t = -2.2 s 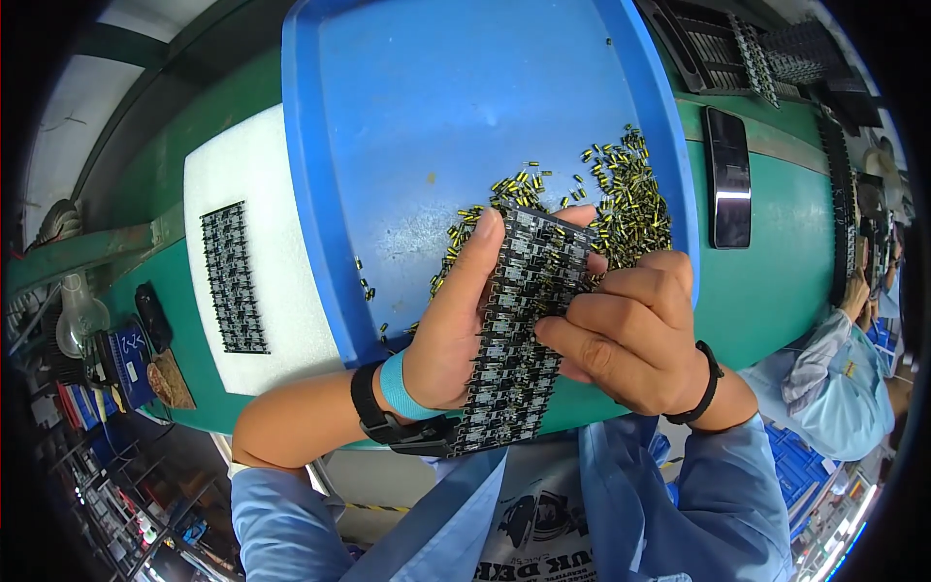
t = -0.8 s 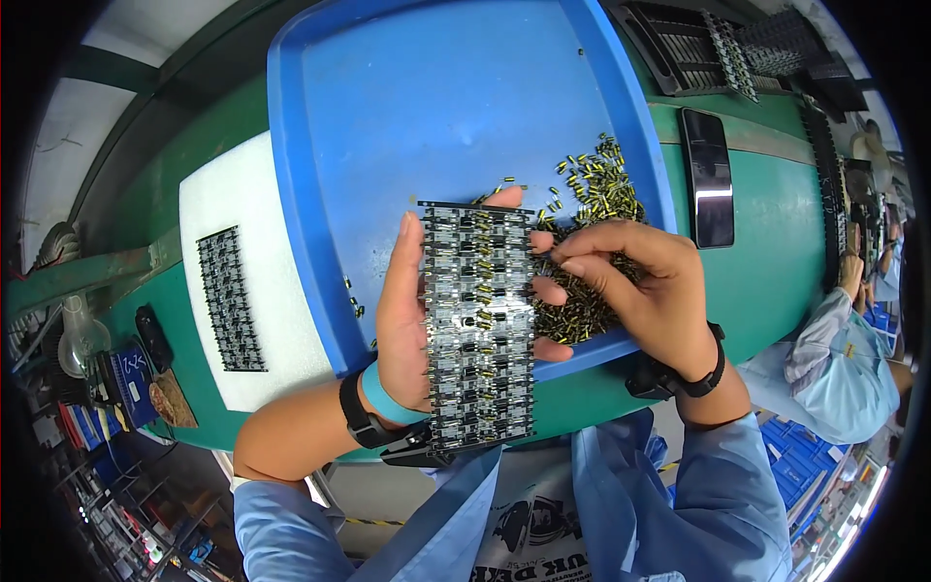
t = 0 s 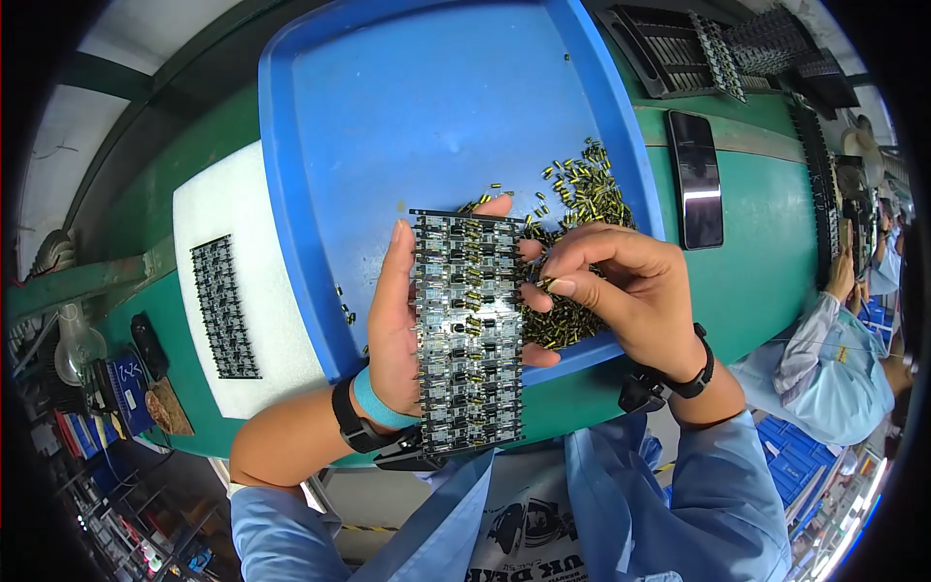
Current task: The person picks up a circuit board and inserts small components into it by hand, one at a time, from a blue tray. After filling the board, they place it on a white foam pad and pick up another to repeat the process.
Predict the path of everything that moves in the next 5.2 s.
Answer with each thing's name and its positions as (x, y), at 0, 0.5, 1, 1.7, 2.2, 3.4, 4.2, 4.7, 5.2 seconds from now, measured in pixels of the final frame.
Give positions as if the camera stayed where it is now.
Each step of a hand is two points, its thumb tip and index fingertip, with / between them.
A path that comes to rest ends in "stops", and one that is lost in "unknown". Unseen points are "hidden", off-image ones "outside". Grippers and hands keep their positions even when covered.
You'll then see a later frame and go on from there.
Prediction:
small black and yellow capacitor: (545, 282) (537, 300) (497, 355) (488, 358) hidden hidden hidden hidden hidden
small black and yellow capacitor: hidden hidden hidden hidden hidden (555, 259) (515, 347) (493, 362) (493, 361)
left hand: (393, 224)/(502, 200) (403, 223)/(510, 207) (404, 223)/(519, 211) (410, 227)/(522, 215) (384, 221)/(500, 195) (380, 226)/(488, 195) (410, 216)/(511, 201) stops
right hand: (556, 290)/(552, 272) (542, 307)/(540, 289) (518, 367)/(505, 347) (531, 376)/(496, 355) (546, 336)/(536, 315) (565, 265)/(556, 249) (532, 339)/(525, 326) (515, 364)/(499, 351) (517, 368)/(501, 351)

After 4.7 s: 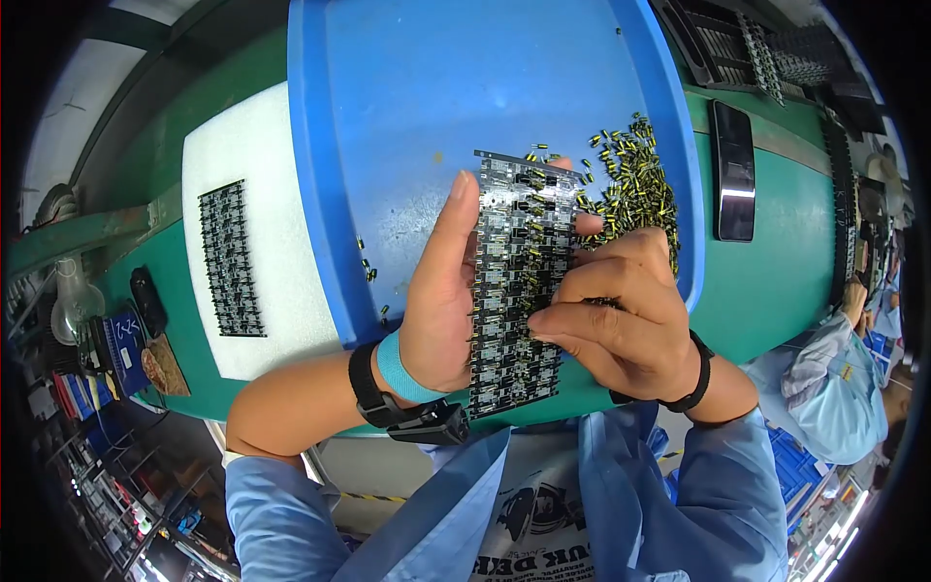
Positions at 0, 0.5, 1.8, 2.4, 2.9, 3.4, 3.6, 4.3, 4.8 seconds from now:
black circuit board panel: (521, 287) (522, 284) (496, 273) (495, 273) (497, 275) (510, 272) (514, 272) (517, 271) (504, 269)
small black and yellow capacitor: hidden hidden hidden (586, 229) (600, 233) (526, 332) (525, 337) (519, 341) (513, 332)
left hand: (461, 167)/(562, 171) (462, 165)/(567, 167) (409, 166)/(528, 143) (411, 169)/(529, 147) (412, 170)/(529, 148) (426, 161)/(540, 149) (438, 158)/(550, 157) (435, 167)/(552, 161) (421, 168)/(537, 149)
right hand: (550, 334)/(540, 319) (551, 339)/(541, 318) (588, 271)/(584, 248) (600, 240)/(598, 223) (607, 240)/(607, 225) (553, 332)/(536, 324) (552, 337)/(533, 328) (566, 353)/(525, 336) (557, 358)/(531, 332)

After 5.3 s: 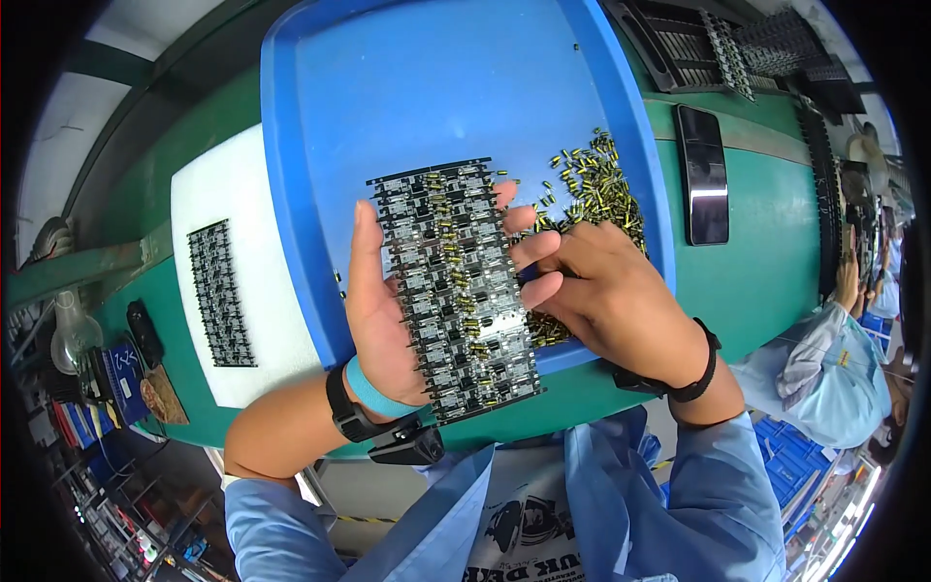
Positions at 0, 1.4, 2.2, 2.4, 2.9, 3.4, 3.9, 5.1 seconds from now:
black circuit board panel: (455, 291) (458, 286) (467, 297) (464, 299) (464, 299) (465, 269) (455, 296) (454, 288)
small black and yellow capacitor: hidden (567, 243) (493, 375) (491, 384) (494, 382) (490, 361) hidden hidden
left hand: (363, 200)/(502, 182) (368, 198)/(516, 186) (376, 206)/(512, 201) (371, 208)/(509, 201) (379, 195)/(511, 207) (382, 177)/(508, 182) (369, 202)/(519, 192) (364, 197)/(512, 186)
right hand: (546, 309)/(541, 291) (581, 246)/(564, 229) (511, 374)/(497, 368) (505, 386)/(489, 375) (520, 381)/(490, 377) (523, 381)/(493, 359) (550, 307)/(553, 281) (547, 302)/(542, 293)

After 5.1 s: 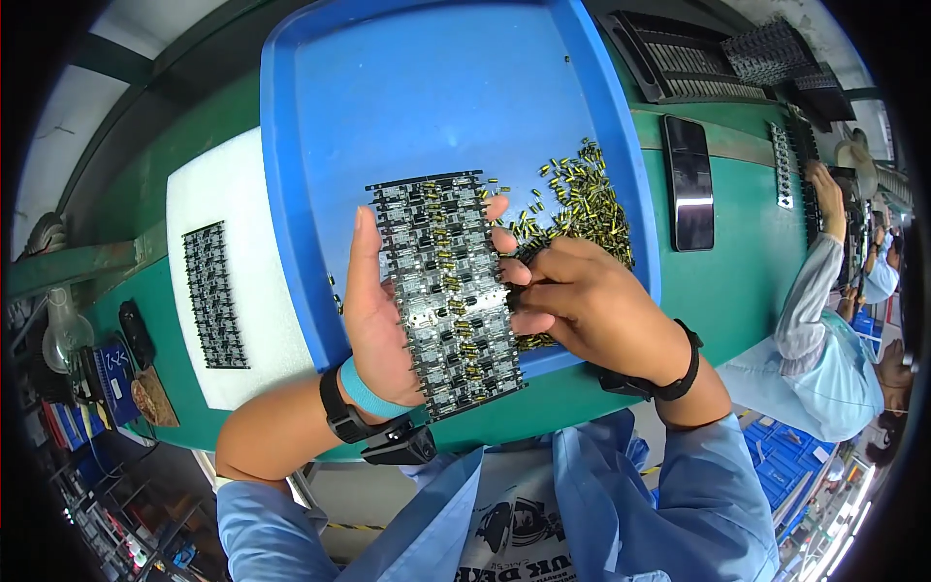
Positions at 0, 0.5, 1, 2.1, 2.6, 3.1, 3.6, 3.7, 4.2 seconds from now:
black circuit board panel: (447, 295) (446, 294) (446, 304) (468, 317) (462, 290) (462, 289) (463, 293) (462, 297) (453, 289)
small black and yellow capacitor: hidden (548, 258) (535, 293) (497, 410) (490, 389) (498, 380) (497, 382) hidden hidden
left hand: (361, 205)/(504, 198) (364, 206)/(501, 200) (362, 212)/(498, 206) (389, 217)/(516, 233) (378, 193)/(504, 208) (376, 199)/(507, 198) (378, 206)/(509, 199) (377, 207)/(507, 201) (370, 200)/(505, 200)
right hand: (535, 309)/(531, 301) (556, 264)/(551, 247) (544, 298)/(541, 281) (530, 413)/(508, 397) (532, 396)/(494, 387) (511, 424)/(499, 385) (508, 401)/(503, 386) (506, 407)/(508, 384) (532, 380)/(539, 374)

